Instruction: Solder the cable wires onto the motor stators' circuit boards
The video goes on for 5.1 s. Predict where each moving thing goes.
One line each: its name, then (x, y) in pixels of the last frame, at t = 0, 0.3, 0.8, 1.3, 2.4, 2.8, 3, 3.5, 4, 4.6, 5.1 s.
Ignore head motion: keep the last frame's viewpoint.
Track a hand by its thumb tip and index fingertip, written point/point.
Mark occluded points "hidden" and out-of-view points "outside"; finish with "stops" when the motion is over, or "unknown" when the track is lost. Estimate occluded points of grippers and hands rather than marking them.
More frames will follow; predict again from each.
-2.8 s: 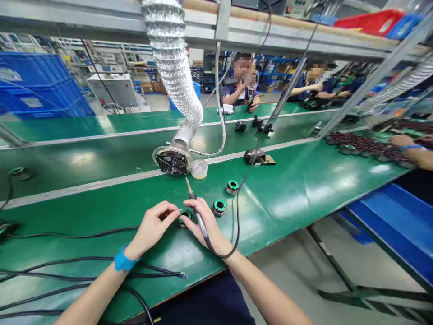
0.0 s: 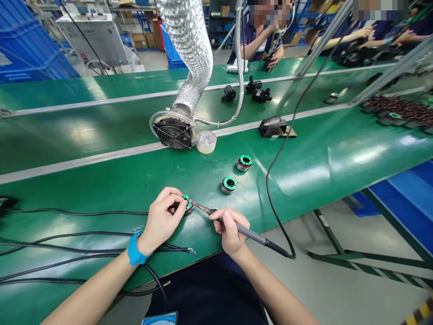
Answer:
soldering iron: (242, 229) (240, 227) (243, 223) (238, 220) (240, 224) (240, 220) (245, 220) (238, 197) (236, 191) (234, 187) (232, 191)
motor stator with green circuit board: (186, 205) (185, 203) (187, 202) (187, 202) (191, 205) (192, 205) (195, 204) (187, 205) (76, 122) (8, 108) (8, 108)
black cable with control box: (85, 213) (85, 211) (93, 209) (99, 207) (112, 205) (113, 205) (119, 203) (83, 208) (54, 213) (78, 177) (96, 151)
left hand: (185, 201)/(185, 207) (185, 201)/(186, 206) (186, 201)/(185, 207) (187, 200)/(186, 207) (186, 204)/(189, 209) (187, 205)/(190, 207) (186, 204)/(191, 206) (192, 210)/(193, 199) (144, 133)/(136, 133) (39, 153)/(28, 157) (107, 147)/(104, 144)
right hand: (225, 211)/(210, 219) (224, 210)/(208, 218) (230, 206)/(213, 213) (223, 203)/(209, 214) (225, 208)/(210, 218) (226, 204)/(213, 217) (235, 204)/(218, 214) (228, 188)/(229, 173) (220, 187)/(227, 172) (220, 187)/(225, 174) (216, 190)/(223, 175)

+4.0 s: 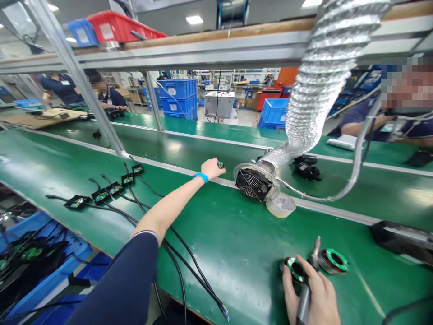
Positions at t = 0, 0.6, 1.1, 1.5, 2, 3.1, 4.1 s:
soldering iron: (306, 291) (305, 283) (301, 287) (294, 289) (298, 297) (297, 300) (274, 280)
motor stator with green circuit board: (220, 165) (197, 161) stops
motor stator with green circuit board: (293, 270) (291, 269) (284, 267) (276, 266) (272, 268) (280, 276) (260, 264)
black cable with control box: (161, 196) (176, 180) (198, 172) (185, 179) stops
black cable with control box: (177, 235) (177, 235) (177, 235) (161, 217) (168, 214) (180, 216) (187, 220)
left hand: (225, 172)/(218, 168) (169, 158)/(162, 157) (199, 170)/(197, 167) (195, 248)/(192, 245) (199, 242)/(201, 239) (235, 267)/(227, 260) (250, 255)/(243, 259)
right hand: (284, 268)/(298, 256) (284, 267)/(295, 256) (277, 268)/(292, 256) (274, 269)/(281, 256) (272, 273)/(282, 260) (278, 279)/(284, 264) (255, 258)/(259, 251)

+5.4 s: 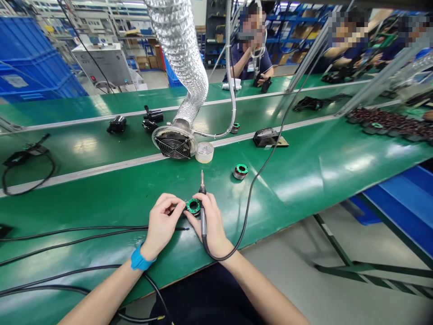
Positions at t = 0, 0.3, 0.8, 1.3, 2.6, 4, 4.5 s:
soldering iron: (203, 212) (200, 213) (243, 245) (240, 247) (243, 232) (244, 230) (256, 176)
motor stator with green circuit board: (194, 208) (192, 214) (190, 213) (190, 213) (191, 214) stops
black cable with control box: (78, 229) (82, 227) (91, 225) (93, 224) (97, 224) (96, 225) (114, 231)
left hand: (184, 202)/(184, 207) (189, 209)/(190, 214) (190, 210)/(188, 217) stops
right hand: (189, 211)/(193, 198) (186, 217)/(188, 199) (230, 226)/(215, 233) (225, 228)/(211, 237) (233, 214)/(216, 223) (234, 211)/(218, 220) (245, 162)/(237, 162)

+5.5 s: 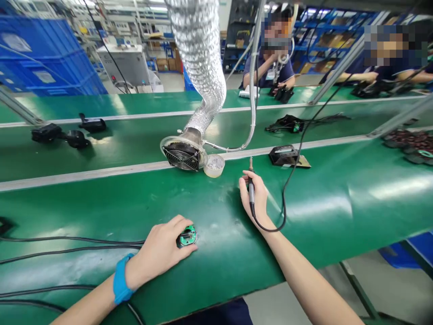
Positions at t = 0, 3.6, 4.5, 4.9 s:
soldering iron: (251, 190) (213, 238) (210, 242) (211, 252)
motor stator with green circuit board: (187, 237) (36, 187) stops
motor stator with green circuit board: (245, 181) (207, 238) (197, 236) (195, 235)
black cable with control box: (78, 239) outside stops
black cable with control box: (74, 249) hidden (26, 306) (41, 300)
right hand: (242, 180)/(243, 174) (201, 244)/(197, 229) (192, 240)/(194, 224) (195, 240)/(198, 238)

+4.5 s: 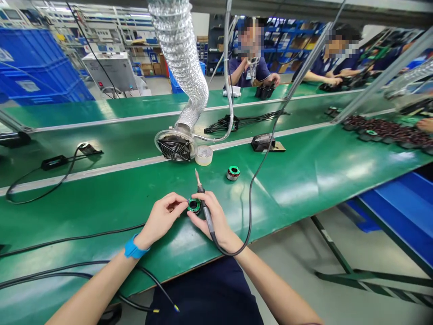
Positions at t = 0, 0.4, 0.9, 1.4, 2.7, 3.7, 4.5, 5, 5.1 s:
soldering iron: (206, 210) (207, 215) (201, 213) (198, 211) (201, 219) (229, 236) (234, 232) (232, 229) (233, 227)
motor stator with green circuit board: (195, 207) (193, 205) (193, 207) (187, 210) (184, 214) (184, 209) stops
black cable with control box: (78, 238) (85, 236) (81, 239) (81, 239) (84, 236) (88, 235) (92, 232) (92, 227) (93, 227)
left hand: (188, 203)/(187, 207) (190, 209)/(188, 215) (182, 204)/(182, 208) (184, 207)/(182, 213) (187, 224)/(185, 230) (184, 208)/(184, 212) stops
right hand: (191, 212)/(192, 198) (194, 209)/(195, 206) (185, 212)/(191, 201) (183, 217)/(185, 202) (190, 219)/(188, 216) (211, 221)/(201, 229) (216, 218)/(205, 224) (214, 214)/(204, 222) (215, 212)/(206, 222)

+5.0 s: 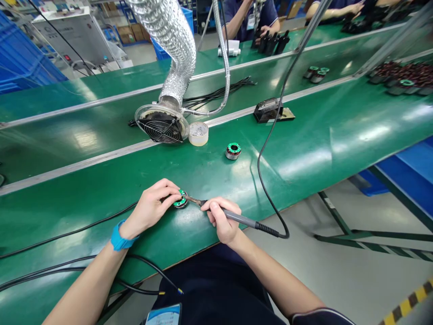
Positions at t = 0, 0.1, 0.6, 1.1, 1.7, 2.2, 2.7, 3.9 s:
soldering iron: (233, 216) (234, 213) (235, 200) (235, 208) (239, 211) (240, 212) (242, 212) (243, 210)
right hand: (212, 201)/(201, 210) (213, 199)/(203, 209) (219, 189)/(211, 201) (217, 196)/(208, 208) (222, 198)/(212, 209) (223, 199)/(213, 210) (225, 198)/(214, 209) (229, 196)/(218, 205)

